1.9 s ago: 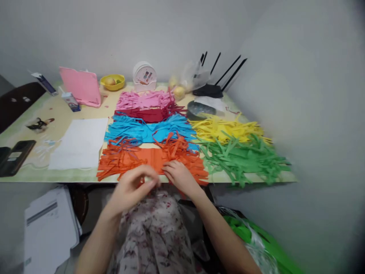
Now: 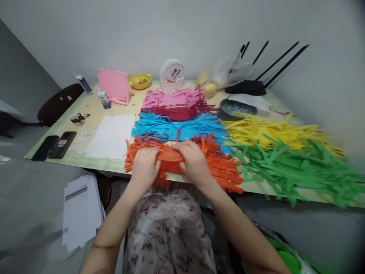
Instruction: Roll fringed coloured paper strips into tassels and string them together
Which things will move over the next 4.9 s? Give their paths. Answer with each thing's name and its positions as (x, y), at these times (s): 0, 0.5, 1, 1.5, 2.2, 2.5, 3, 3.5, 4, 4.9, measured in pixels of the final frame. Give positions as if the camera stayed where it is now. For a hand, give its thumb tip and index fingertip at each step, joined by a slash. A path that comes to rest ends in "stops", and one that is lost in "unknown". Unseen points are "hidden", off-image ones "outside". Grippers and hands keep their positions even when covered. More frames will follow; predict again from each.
orange fringed paper strip: (169, 155) (174, 150) (171, 153) (175, 156) (174, 158) (174, 159) (174, 161) stops
left hand: (154, 159)/(161, 152) (153, 145)/(161, 139) (156, 150)/(163, 141) (167, 152)/(157, 156) (164, 158)/(156, 159) (163, 158)/(155, 163) (164, 162)/(156, 163) (158, 160)/(162, 163) (159, 161)/(161, 167) (158, 159)/(160, 160)
right hand: (180, 158)/(168, 148) (204, 151)/(183, 142) (202, 149)/(181, 152) (187, 151)/(181, 142) (187, 161)/(188, 160) (187, 165)/(192, 167) (188, 164)/(199, 170) (191, 163)/(188, 163) (192, 161)/(193, 167) (189, 162)/(185, 162)

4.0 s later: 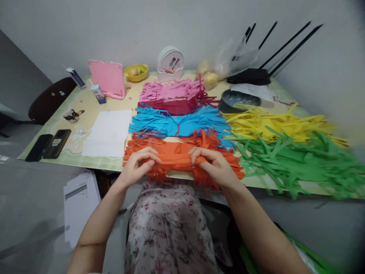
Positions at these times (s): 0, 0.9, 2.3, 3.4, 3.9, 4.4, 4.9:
orange fringed paper strip: (175, 163) (173, 163) (175, 166) (171, 161) (182, 137) (184, 136) (187, 141)
left hand: (157, 161)/(159, 167) (156, 158)/(159, 159) (160, 166)/(167, 169) (166, 158)/(174, 157) (177, 132)/(180, 131) (180, 127)/(178, 128) (186, 129)/(185, 131)
right hand: (192, 160)/(194, 166) (189, 161)/(185, 160) (188, 163)/(185, 164) (172, 165)/(172, 167) (193, 123)/(187, 122) (220, 96)/(225, 93) (221, 97)/(219, 97)

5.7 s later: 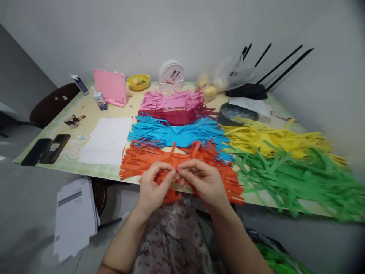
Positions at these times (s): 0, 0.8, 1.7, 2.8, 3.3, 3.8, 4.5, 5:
orange fringed paper strip: (174, 177) (172, 181) (176, 185) (175, 184) (164, 183) (76, 122) (108, 114) (112, 115)
left hand: (173, 171)/(174, 173) (174, 177)/(169, 177) (175, 179)/(174, 178) (173, 177)/(173, 175) (161, 173)/(161, 175) (75, 114)/(78, 115) (126, 115)/(129, 110) (177, 181)/(177, 173)
right hand: (178, 172)/(177, 170) (173, 171)/(173, 173) (176, 175)/(175, 174) (175, 171)/(175, 172) (176, 164)/(178, 171) (169, 165)/(166, 161) (184, 182)/(177, 175) (188, 179)/(185, 179)

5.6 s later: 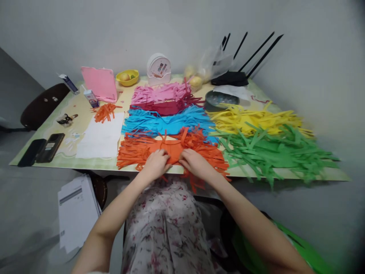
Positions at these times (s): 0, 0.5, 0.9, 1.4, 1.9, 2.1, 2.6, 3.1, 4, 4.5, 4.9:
orange fringed paper strip: (174, 153) (173, 150) (122, 128) (141, 139) (162, 140) (163, 139) (160, 144) (166, 149) (163, 146) (164, 149) (162, 150)
left hand: (172, 165)/(170, 160) (165, 148)/(168, 147) (105, 124)/(104, 121) (142, 134)/(143, 136) (141, 141)/(147, 134) (141, 137)/(145, 132) (136, 143)/(151, 130) (158, 143)/(152, 148) (154, 140)/(149, 145) (148, 146)/(153, 146) (151, 146)/(147, 150)
right hand: (180, 160)/(180, 163) (170, 164)/(166, 164) (174, 147)/(171, 137) (153, 150)/(156, 128) (182, 137)/(169, 128) (190, 134)/(174, 125) (189, 132)/(173, 138) (177, 143)/(167, 131) (172, 142)/(181, 144) (181, 146)/(178, 145) (181, 145)/(179, 151)

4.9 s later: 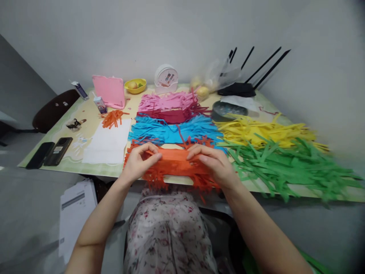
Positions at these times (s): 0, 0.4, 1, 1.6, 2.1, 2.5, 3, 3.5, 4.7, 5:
orange fringed paper strip: (174, 161) (174, 160) (173, 160) (173, 162) (173, 165) (175, 169) (171, 167) (174, 148) (174, 146) (180, 150)
left hand: (161, 155)/(157, 158) (162, 157)/(159, 157) (160, 157)/(159, 160) (163, 159)/(162, 159) (159, 163)/(162, 164) (171, 171)/(174, 171) (165, 168)/(171, 169) (173, 148)/(179, 145) (173, 133)/(172, 135) (179, 137)/(179, 139)
right hand: (192, 156)/(190, 162) (187, 158)/(187, 157) (190, 159)/(185, 162) (185, 159)/(183, 157) (187, 162)/(183, 162) (189, 173)/(178, 180) (171, 171)/(171, 175) (176, 148)/(173, 149) (229, 100)/(228, 101) (195, 127)/(194, 131)

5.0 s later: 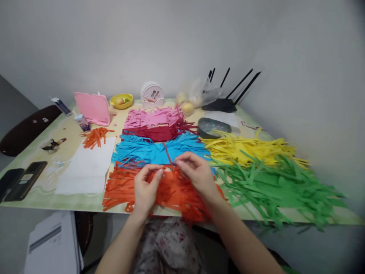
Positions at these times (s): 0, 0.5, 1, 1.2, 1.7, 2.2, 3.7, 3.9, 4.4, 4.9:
orange fringed paper strip: (164, 184) (153, 202) (152, 203) (151, 207) (150, 211) (149, 207) (95, 212) (35, 192) (68, 179) (75, 173)
left hand: (162, 169)/(163, 170) (154, 189)/(154, 189) (151, 193)/(154, 194) (151, 193)/(153, 192) (150, 195)/(151, 198) (151, 200)/(149, 197) (76, 198)/(79, 193) (30, 180)/(37, 178) (89, 164)/(92, 161) (159, 164)/(161, 163)
right hand: (178, 158)/(178, 161) (159, 186)/(161, 189) (156, 188)/(158, 190) (156, 190)/(157, 190) (153, 192)/(154, 193) (151, 193)/(152, 193) (151, 202)/(148, 195) (157, 198)/(156, 190) (173, 167)/(172, 166) (172, 164)/(171, 164)

